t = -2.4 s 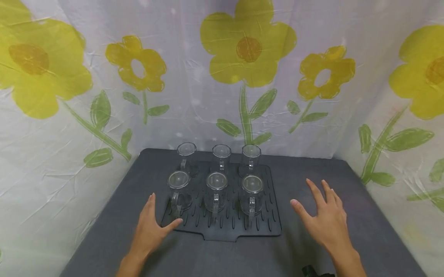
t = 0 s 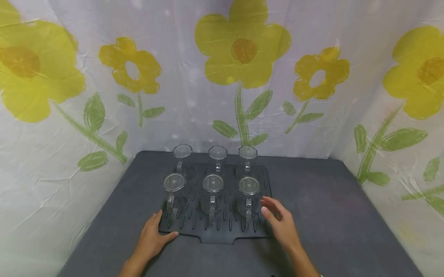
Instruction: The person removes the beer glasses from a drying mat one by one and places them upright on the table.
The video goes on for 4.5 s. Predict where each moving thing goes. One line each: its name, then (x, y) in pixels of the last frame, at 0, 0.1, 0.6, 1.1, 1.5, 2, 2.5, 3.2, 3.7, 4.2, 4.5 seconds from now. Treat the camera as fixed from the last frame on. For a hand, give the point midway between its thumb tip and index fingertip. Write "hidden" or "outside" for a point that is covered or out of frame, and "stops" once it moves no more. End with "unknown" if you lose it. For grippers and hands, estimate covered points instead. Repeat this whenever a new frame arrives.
clear beer mug: (248, 196) (248, 196) (248, 196) (248, 196) (248, 195) (249, 193) (253, 192) (256, 191) (257, 193) (252, 196) (250, 198)
right hand: (258, 202) (256, 203) (246, 206) (240, 211) (245, 209) (249, 212) (247, 215) (246, 218) (246, 221) (240, 226) (239, 229)

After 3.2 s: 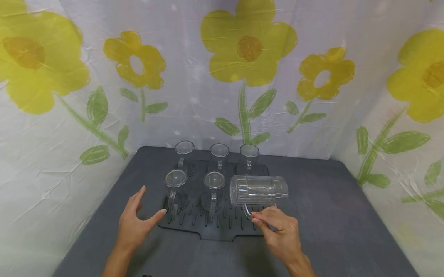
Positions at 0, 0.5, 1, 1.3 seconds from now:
clear beer mug: (258, 189) (259, 191) (254, 194) (253, 196)
left hand: (152, 197) (173, 187) (211, 189) (223, 193)
right hand: (247, 216) (248, 219) (242, 223) (241, 226)

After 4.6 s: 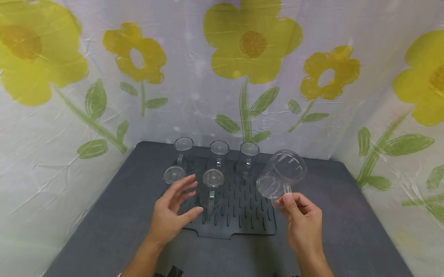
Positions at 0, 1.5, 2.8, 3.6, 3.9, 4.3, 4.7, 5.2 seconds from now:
clear beer mug: (281, 175) (295, 160) (291, 171) stops
left hand: (193, 193) (159, 206) (162, 213) stops
right hand: (278, 197) (293, 174) (290, 180) (290, 179) (296, 176) (305, 174) (305, 177) (296, 188)

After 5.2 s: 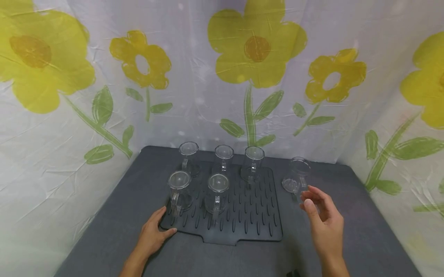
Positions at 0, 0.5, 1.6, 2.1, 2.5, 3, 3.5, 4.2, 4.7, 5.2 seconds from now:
clear beer mug: (217, 194) (217, 194) (217, 194) (217, 194) (217, 194) (217, 194) (221, 193) (236, 189) (246, 187) (256, 186)
right hand: (303, 193) (281, 197) (220, 203) (214, 206) (212, 206) (209, 208) (213, 209) (229, 209) (243, 212) (252, 212)

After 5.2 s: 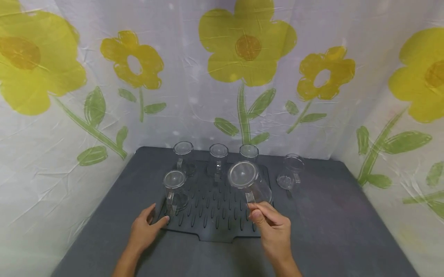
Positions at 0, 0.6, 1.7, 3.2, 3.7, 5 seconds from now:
clear beer mug: (250, 183) (255, 186) (249, 194) (243, 192) (243, 191) (247, 194)
left hand: (158, 208) (159, 192) (217, 187) (217, 193) (221, 198) (227, 202)
right hand: (246, 208) (249, 209) (234, 221) (255, 213) (261, 207) (249, 220)

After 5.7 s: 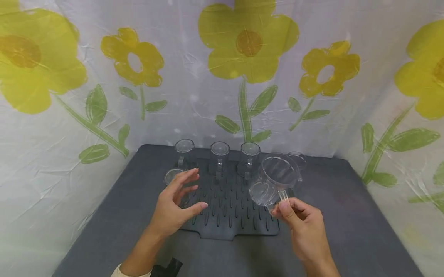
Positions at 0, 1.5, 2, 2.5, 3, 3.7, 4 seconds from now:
clear beer mug: (273, 181) (335, 156) (335, 158) (332, 159) (324, 166) (320, 173) (320, 174)
left hand: (197, 188) (165, 203) (168, 211) (166, 213) unknown
right hand: (273, 206) (335, 174) (336, 173) (332, 172) (326, 177) (322, 181) (321, 181)

